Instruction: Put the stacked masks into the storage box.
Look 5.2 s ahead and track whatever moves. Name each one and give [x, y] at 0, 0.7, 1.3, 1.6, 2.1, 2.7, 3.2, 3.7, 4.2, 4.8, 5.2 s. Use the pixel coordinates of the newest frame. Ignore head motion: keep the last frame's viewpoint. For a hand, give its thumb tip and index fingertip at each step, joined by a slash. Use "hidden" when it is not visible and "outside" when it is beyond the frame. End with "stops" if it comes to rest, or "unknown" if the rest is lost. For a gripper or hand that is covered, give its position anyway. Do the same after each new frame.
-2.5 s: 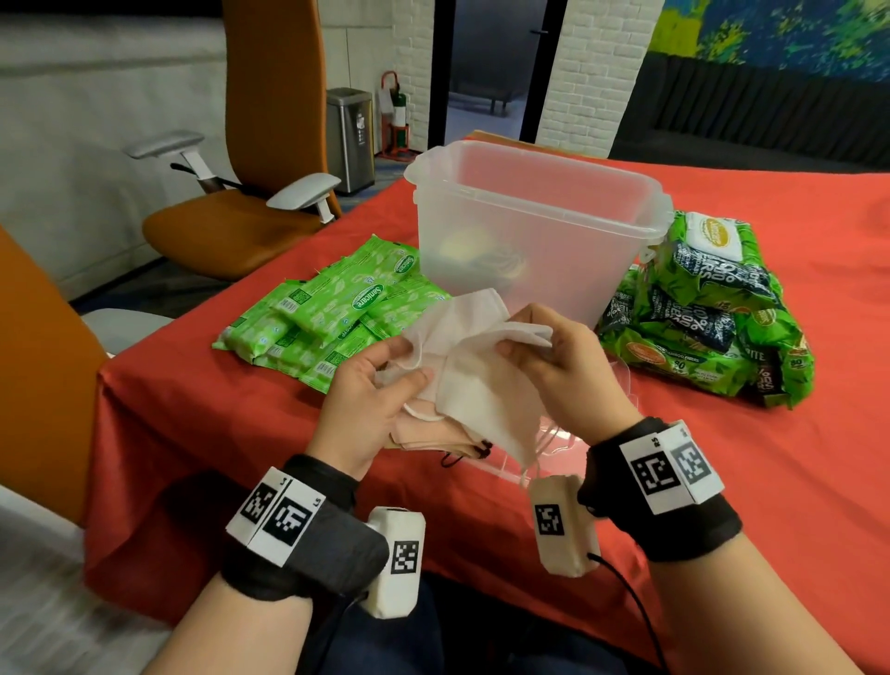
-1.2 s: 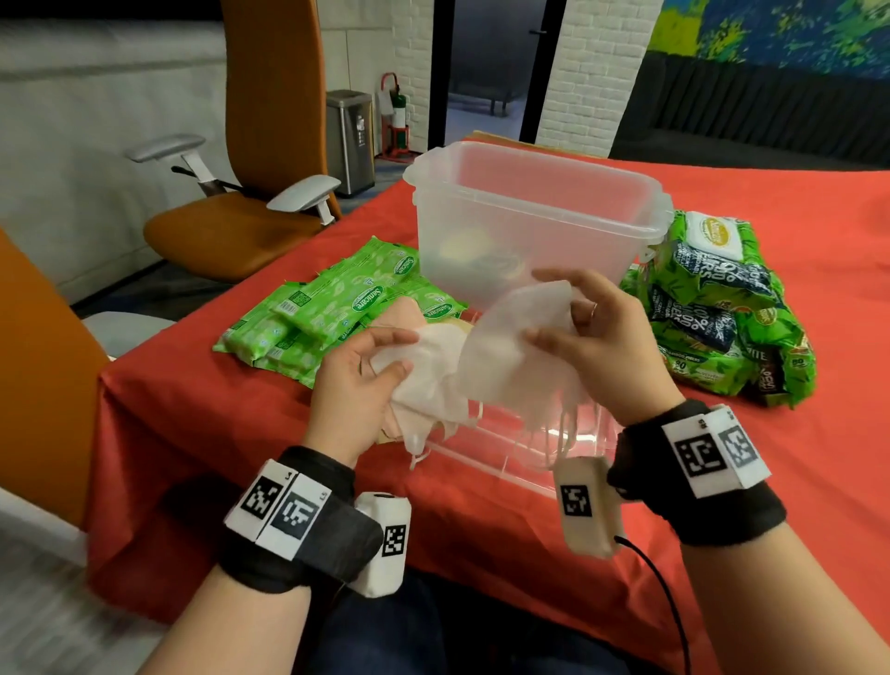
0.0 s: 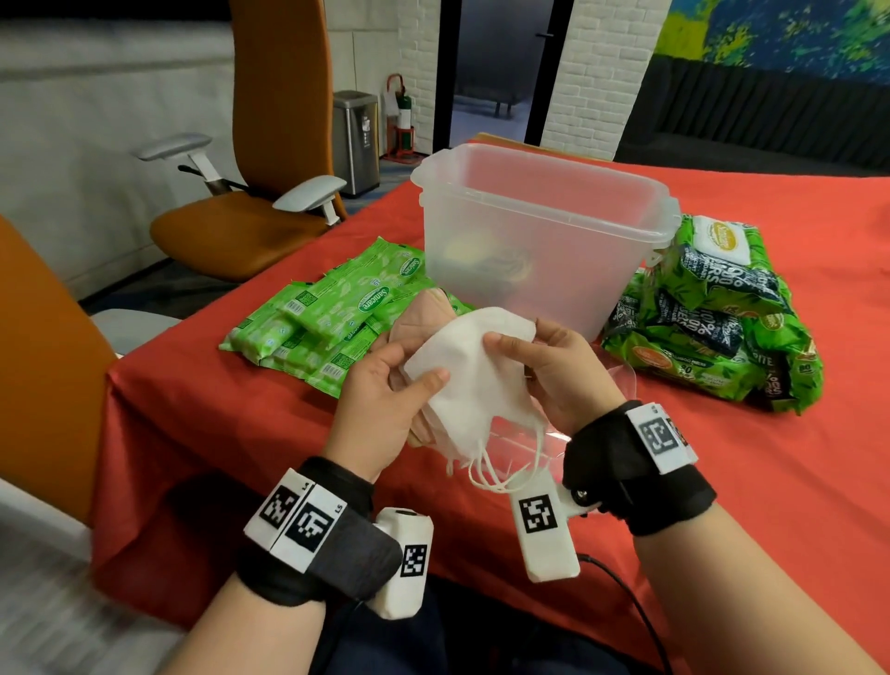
stack of face masks: [466, 383] [456, 363] [445, 395] [444, 379] [433, 382] [436, 385] [429, 395] [406, 363] [378, 379] [371, 383] [379, 385]
pale yellow mask with black loops: hidden hidden hidden hidden hidden hidden hidden hidden [464, 344] [464, 336] [392, 359]
left hand: [458, 374]/[451, 343] [416, 348]/[418, 324] [435, 386]/[442, 347] [437, 380]/[425, 316] [438, 378]/[435, 328] [434, 375]/[430, 329] [418, 370]/[433, 349] [386, 356]/[376, 332] [372, 370]/[374, 358] [356, 369]/[368, 352] [359, 316]/[402, 334]
right hand: [483, 341]/[487, 328] [499, 330]/[491, 312] [430, 370]/[442, 308] [440, 347]/[455, 314] [461, 344]/[449, 332] [440, 337]/[470, 289] [417, 397]/[423, 350] [458, 368]/[460, 336] [476, 316]/[477, 309] [478, 319]/[490, 310] [389, 402]/[389, 393]

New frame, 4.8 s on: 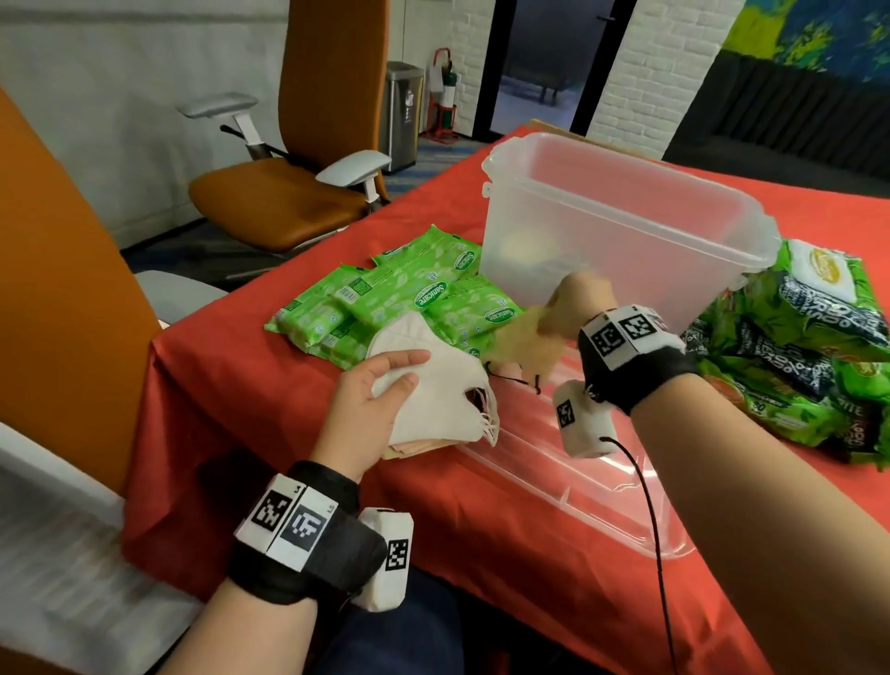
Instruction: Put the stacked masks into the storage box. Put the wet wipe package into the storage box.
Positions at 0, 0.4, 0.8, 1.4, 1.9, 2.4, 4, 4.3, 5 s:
stack of face masks: [431, 390] [445, 396] [501, 419] [541, 423] [546, 417] [585, 370] hidden hidden hidden
pale yellow mask with black loops: [523, 344] [464, 371] [509, 431] [548, 420] [551, 413] [590, 366] hidden hidden hidden
small clear plastic tray: hidden hidden hidden hidden hidden hidden [541, 286] [541, 286] [571, 225]
left hand: [415, 372]/[433, 356] [437, 322]/[471, 341] [492, 386]/[517, 390] [525, 394]/[539, 290] [528, 386]/[551, 375] [559, 377]/[584, 364] unknown
right hand: [540, 327]/[552, 319] [455, 417]/[455, 406] [518, 373]/[537, 369] [559, 390]/[589, 292] [603, 448]/[564, 402] [604, 383]/[597, 342] unknown

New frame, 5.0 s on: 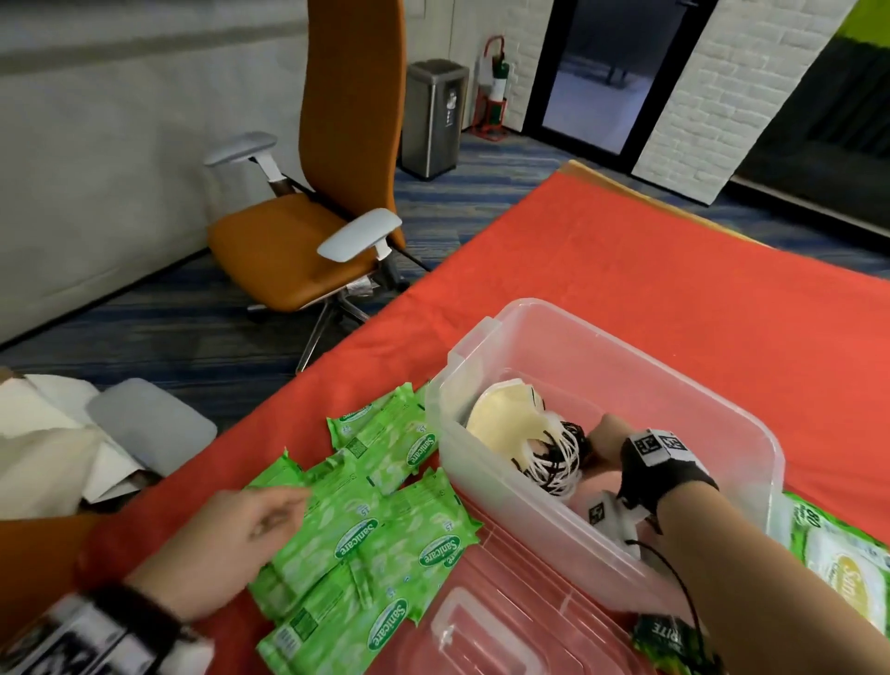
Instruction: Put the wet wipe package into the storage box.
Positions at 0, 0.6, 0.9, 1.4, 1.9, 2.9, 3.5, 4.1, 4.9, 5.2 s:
stack of face masks: hidden [559, 415] [591, 422] [581, 408] [556, 392] [452, 342] [451, 341] [451, 347] [630, 455] [630, 452]
pale yellow mask with black loops: hidden [538, 403] [570, 413] [560, 400] [536, 386] [435, 342] [434, 343] [432, 347] [609, 446] [606, 443]
small clear plastic tray: [542, 427] [574, 410] [604, 421] [590, 404] [563, 387] [455, 329] [454, 331] [456, 340] [640, 449] [637, 447]
green wet wipe pack with white lid: [841, 573] [841, 573] [841, 573] [805, 601] outside [486, 423] [476, 424] [496, 418] stops
green wet wipe pack with white lid: [765, 638] [765, 638] [765, 638] [765, 638] [765, 638] hidden hidden hidden [758, 613] [748, 604]

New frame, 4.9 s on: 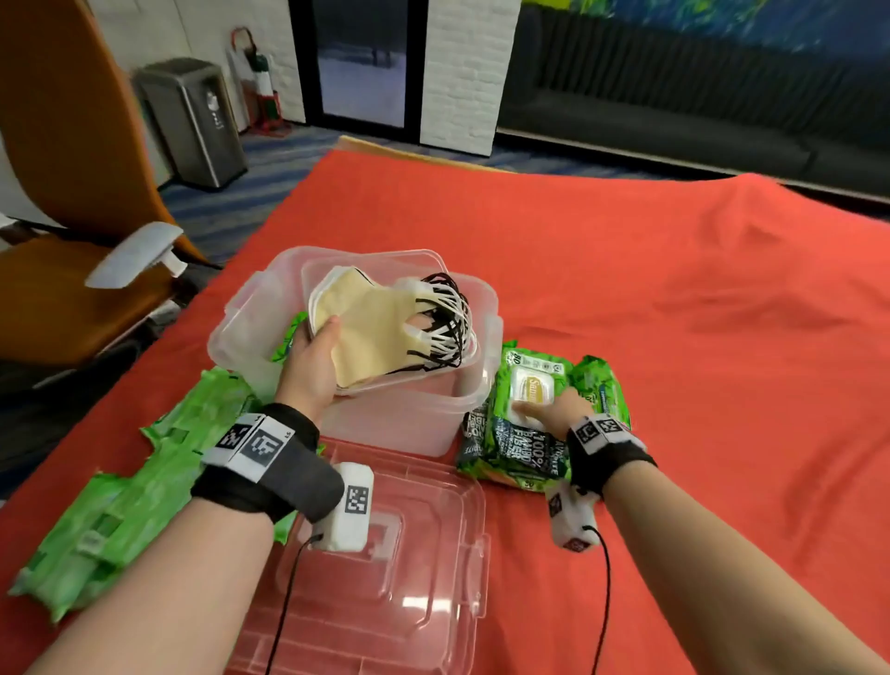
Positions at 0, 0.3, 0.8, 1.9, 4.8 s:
stack of face masks: [382, 327] [385, 327] [301, 304] [214, 309] hidden
pale yellow mask with black loops: [366, 327] [366, 327] [283, 309] [195, 315] hidden
small clear plastic tray: [388, 320] [389, 321] [310, 297] [217, 299] hidden
green wet wipe pack with white lid: [528, 411] [523, 408] [571, 299] [332, 372] [321, 374]
left hand: [334, 314]/[333, 309] [331, 319]/[329, 311] [250, 306]/[266, 308] [144, 312]/[154, 309] unknown
right hand: [510, 405]/[552, 416] [497, 404]/[534, 416] [550, 312]/[590, 299] [351, 355]/[326, 331] unknown

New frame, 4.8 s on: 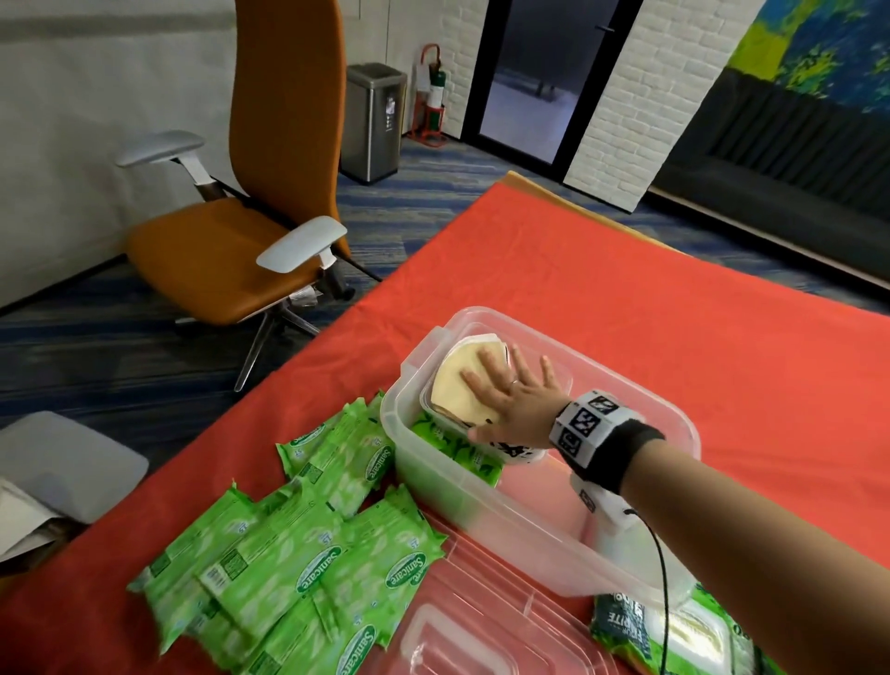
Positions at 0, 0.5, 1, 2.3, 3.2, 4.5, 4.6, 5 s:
green wet wipe pack with white lid: [674, 636] [674, 636] [674, 636] [676, 639] [684, 673] [700, 642] [727, 643] outside

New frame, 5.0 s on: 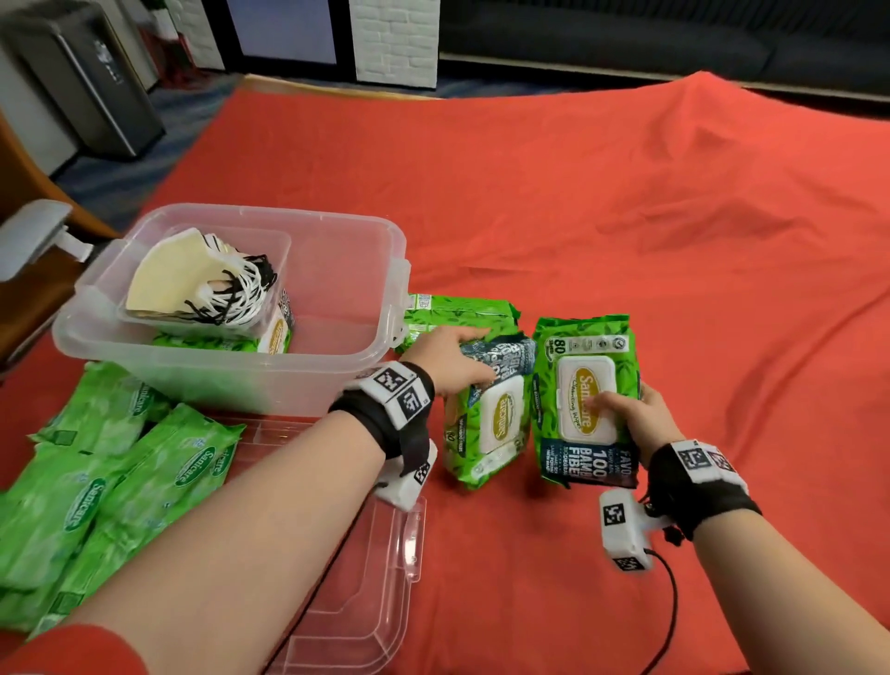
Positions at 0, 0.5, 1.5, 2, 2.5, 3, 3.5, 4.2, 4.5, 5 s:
green wet wipe pack with white lid: [585, 399] [556, 429] [561, 291] [293, 198] [291, 269] [317, 315] [283, 336] [320, 334] [314, 327] [301, 337]
green wet wipe pack with white lid: [489, 408] [486, 465] [466, 408] [131, 318] [112, 293] [127, 300] stops
left hand: [488, 375]/[491, 326] [495, 455]/[446, 422] [465, 398]/[442, 350] [76, 287]/[83, 263] [43, 250]/[67, 264] [58, 263]/[80, 270] [53, 267]/[74, 272] [55, 266]/[77, 277] [54, 267]/[78, 276] [53, 268]/[72, 273]
right hand: [588, 406]/[590, 386] [545, 419]/[567, 416] [550, 292]/[584, 276] [328, 213]/[303, 159] [300, 246]/[270, 264] [328, 325]/[314, 332] [254, 348]/[256, 348] [338, 310]/[330, 297] [306, 316]/[343, 295] [311, 321]/[303, 327]

